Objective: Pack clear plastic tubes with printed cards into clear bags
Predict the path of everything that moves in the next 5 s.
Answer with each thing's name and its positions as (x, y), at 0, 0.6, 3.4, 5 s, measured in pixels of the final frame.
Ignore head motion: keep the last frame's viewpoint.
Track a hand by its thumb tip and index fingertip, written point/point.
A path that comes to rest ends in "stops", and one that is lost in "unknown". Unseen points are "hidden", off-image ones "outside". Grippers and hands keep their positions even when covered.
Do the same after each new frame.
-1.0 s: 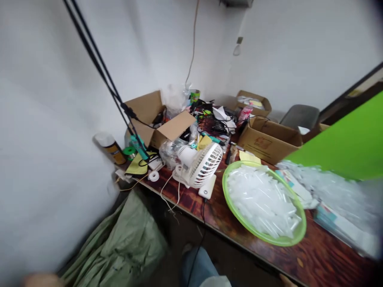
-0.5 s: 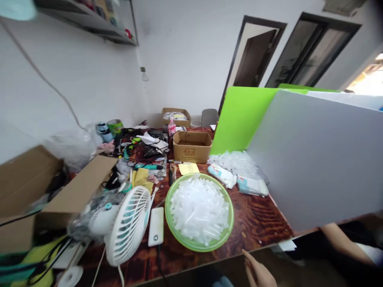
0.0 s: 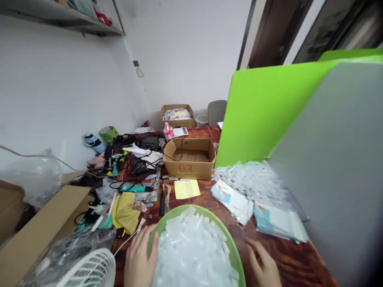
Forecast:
left hand: (155, 239)/(154, 230) (151, 252)/(145, 250) unknown
right hand: (242, 234)/(237, 230) (185, 185)/(184, 181) unknown

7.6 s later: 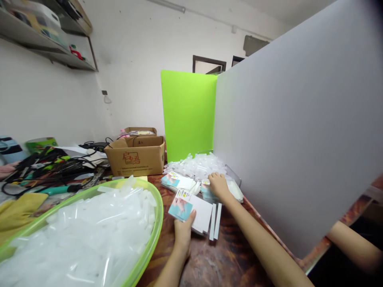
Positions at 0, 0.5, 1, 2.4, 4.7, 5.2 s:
clear bag with printed card: (193, 212) (209, 250) outside outside hidden outside
clear plastic tube: hidden (254, 265) outside outside hidden outside
left hand: (193, 209)/(189, 204) (204, 246)/(183, 210) (203, 270)/(189, 252) outside unknown
right hand: (205, 181)/(207, 178) (261, 272)/(264, 250) outside outside unknown

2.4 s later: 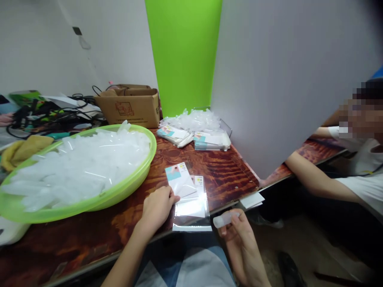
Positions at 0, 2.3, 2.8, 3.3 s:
clear bag with printed card: (191, 203) hidden (192, 198) (173, 212)
clear plastic tube: (223, 220) hidden (189, 204) (170, 214)

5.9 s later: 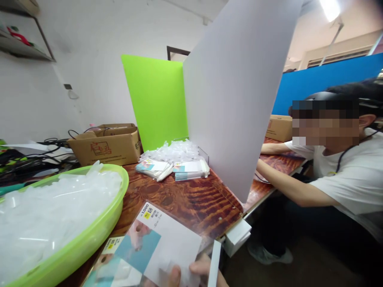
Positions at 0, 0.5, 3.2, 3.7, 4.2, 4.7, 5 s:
clear bag with printed card: hidden (180, 238) (185, 191) stops
clear bag with printed card: hidden hidden (148, 205) (166, 214) (166, 222) (167, 228) (167, 231)
clear plastic tube: hidden (174, 260) (186, 192) stops
clear plastic tube: hidden hidden (195, 201) (206, 229) (205, 221) (214, 206) (218, 198)

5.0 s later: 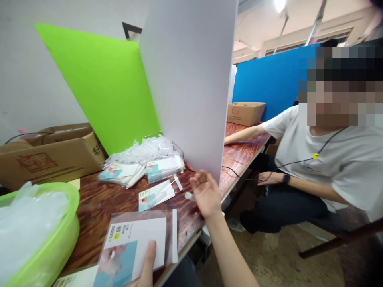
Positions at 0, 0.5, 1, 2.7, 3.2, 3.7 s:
clear bag with printed card: (136, 247) (140, 249) (126, 261) (120, 281) (140, 275) (132, 283)
clear plastic tube: (190, 196) (190, 228) (184, 232) outside (145, 280) (127, 279)
left hand: (150, 240)/(139, 236) (149, 239)/(140, 234) (134, 252)/(120, 240) (124, 283)/(139, 258) outside/(122, 260) (125, 286)/(126, 256)
right hand: (207, 175)/(196, 175) (171, 196)/(174, 198) (174, 193)/(179, 206) outside outside/(152, 279) outside

